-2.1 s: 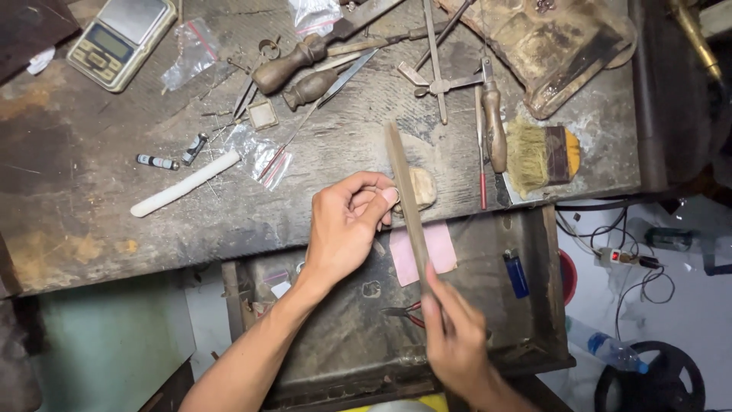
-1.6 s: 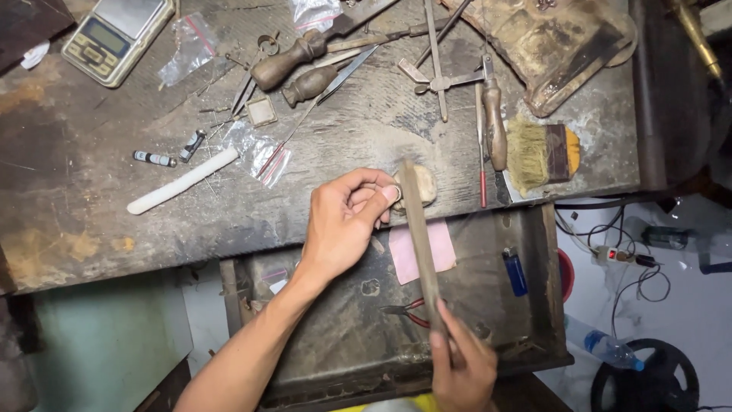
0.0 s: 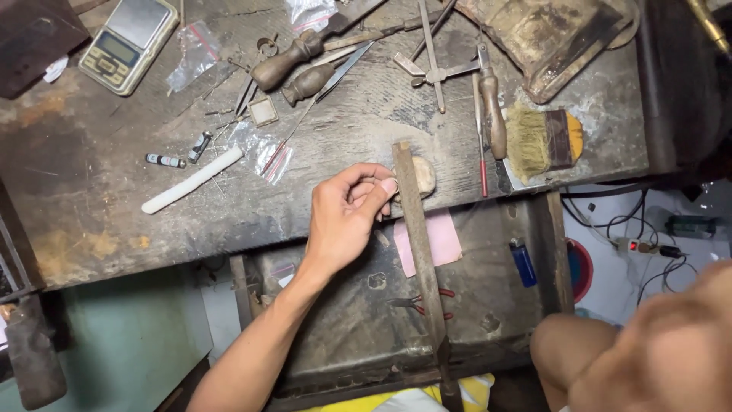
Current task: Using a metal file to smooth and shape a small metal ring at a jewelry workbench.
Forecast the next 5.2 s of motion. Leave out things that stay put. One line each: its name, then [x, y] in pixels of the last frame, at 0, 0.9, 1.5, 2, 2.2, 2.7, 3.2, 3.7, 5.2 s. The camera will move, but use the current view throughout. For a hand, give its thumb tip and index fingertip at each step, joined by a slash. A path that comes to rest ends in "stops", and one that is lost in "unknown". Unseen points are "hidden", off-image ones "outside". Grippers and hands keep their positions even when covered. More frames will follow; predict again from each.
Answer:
long flat metal file: [423, 257] [423, 257] [423, 257] [425, 263] [438, 288] [407, 188] [435, 291] [410, 196] [410, 204]

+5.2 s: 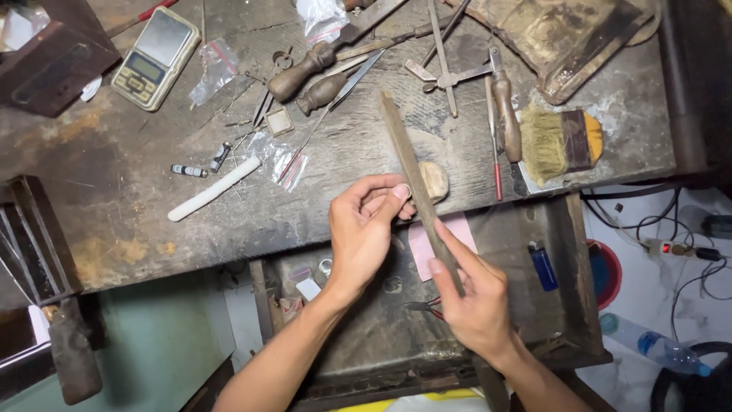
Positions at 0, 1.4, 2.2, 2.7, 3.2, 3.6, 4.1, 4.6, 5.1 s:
long flat metal file: [424, 203] [445, 277] [450, 290] [400, 161] [445, 277] [401, 165] [447, 265] [406, 160] [451, 275]
left hand: [404, 190]/[405, 181] [403, 190]/[404, 186] [403, 189]/[404, 185] [403, 188]/[402, 183] [402, 190]/[392, 194] [404, 192]/[391, 195] [398, 189]/[392, 192] [407, 198]/[398, 182] [398, 190]/[397, 183]
right hand: [434, 266]/[442, 225] [454, 323]/[457, 294] [463, 335]/[465, 304] [432, 223]/[423, 195] [453, 319]/[456, 290] [435, 224]/[426, 188] [454, 308]/[460, 278] [427, 226]/[419, 193] [460, 323]/[458, 296]

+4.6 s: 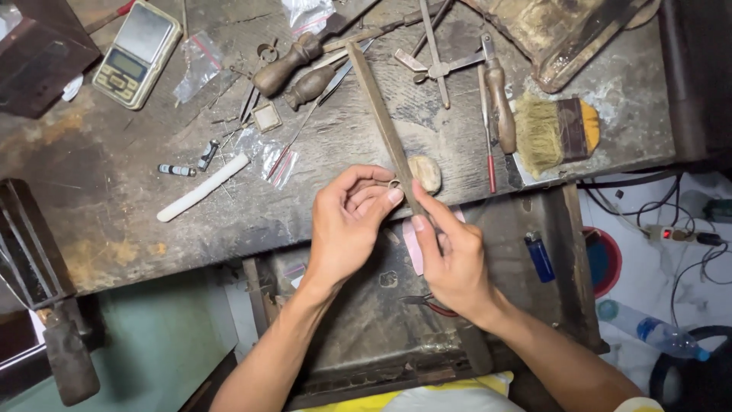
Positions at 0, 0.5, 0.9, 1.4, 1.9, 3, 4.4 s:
long flat metal file: [397, 153] [446, 269] [393, 161] [447, 274] [393, 156] [445, 246] [431, 221]
small metal ring: [395, 185] [397, 183] [397, 187] [399, 184] [398, 188] [401, 185] [370, 169]
left hand: [399, 193]/[390, 176] [390, 184]/[389, 178] [394, 184]/[389, 186] [393, 184]/[387, 185] [394, 184]/[393, 177] [396, 184]/[392, 183] [365, 178]/[368, 153]
right hand: [420, 221]/[411, 188] [455, 317]/[454, 290] [422, 229]/[419, 193] [458, 320]/[462, 290] [422, 220]/[414, 192] [458, 303]/[462, 272] [439, 276]/[462, 241]

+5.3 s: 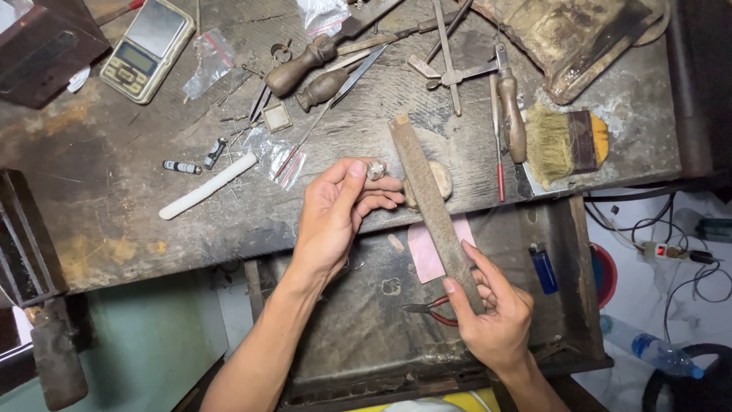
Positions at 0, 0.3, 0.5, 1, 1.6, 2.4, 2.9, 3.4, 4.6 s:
left hand: [362, 166]/[378, 171] [368, 169]/[383, 165] [378, 177]/[382, 159] [382, 183]/[383, 161] [382, 180]/[382, 157] [374, 174]/[379, 159] [372, 173]/[378, 161] [380, 179]/[377, 160] [386, 185]/[377, 163]
right hand: [447, 284]/[468, 248] [448, 284]/[467, 248] [446, 285]/[468, 248] [447, 284]/[466, 247] [447, 284]/[467, 247] [447, 284]/[468, 247] [448, 284]/[466, 248] [448, 286]/[468, 248] [435, 304]/[469, 250]

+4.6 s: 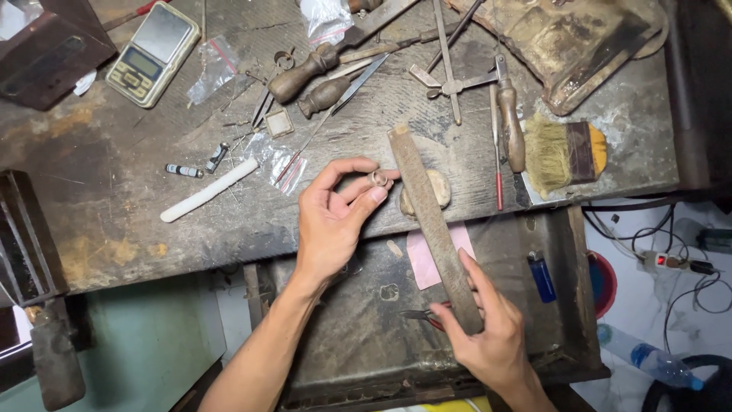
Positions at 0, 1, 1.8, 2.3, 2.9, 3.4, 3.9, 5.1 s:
long flat metal file: [438, 238] [482, 291] [465, 202] [453, 149] [477, 277] [454, 151] [484, 253] [445, 126]
small metal ring: [379, 179] [456, 195] [451, 195] [451, 195] [451, 201] [452, 194] stops
left hand: [384, 191]/[375, 170] [451, 196]/[443, 161] [446, 191]/[432, 166] [446, 198]/[425, 166] [446, 195]/[421, 179] stops
right hand: [431, 310]/[466, 257] [490, 346]/[494, 322] [474, 277]/[480, 250] [468, 233]/[471, 199] [479, 334]/[488, 306] [465, 234]/[474, 201] [486, 317]/[498, 289] [466, 214]/[465, 187]

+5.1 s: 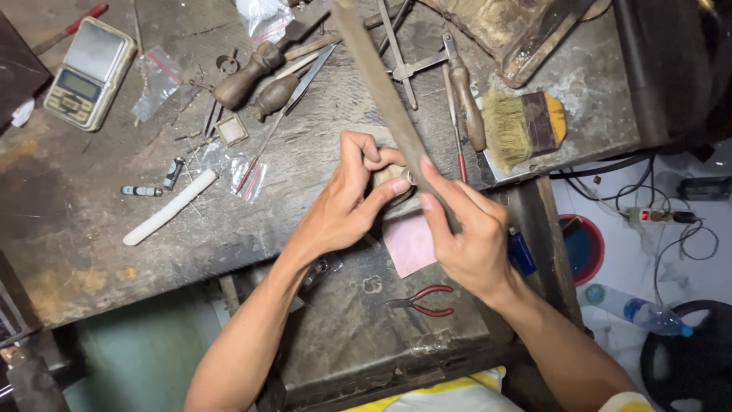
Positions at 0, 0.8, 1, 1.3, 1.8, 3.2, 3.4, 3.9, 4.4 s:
long flat metal file: [392, 110] [439, 239] [454, 244] [462, 250] [457, 271] [471, 258] [466, 256] [383, 111] [440, 169]
small metal ring: [409, 179] [389, 167] [396, 164] [404, 170] [407, 171] [413, 165] [408, 172] [411, 170] [414, 168]
left hand: [399, 181]/[374, 165] [390, 171]/[363, 161] [399, 174]/[386, 159] [406, 179]/[408, 171] [403, 177]/[393, 175] [404, 170]/[390, 174] [404, 170]/[391, 175] [405, 176]/[394, 173] [405, 172]/[397, 171]
right hand: [426, 197]/[420, 169] [456, 299]/[457, 269] [465, 298]/[468, 270] [474, 306]/[478, 278] [473, 324]/[472, 301] [487, 311]/[484, 289] [486, 314]/[483, 287] [423, 194]/[414, 171] [464, 244]/[459, 217]

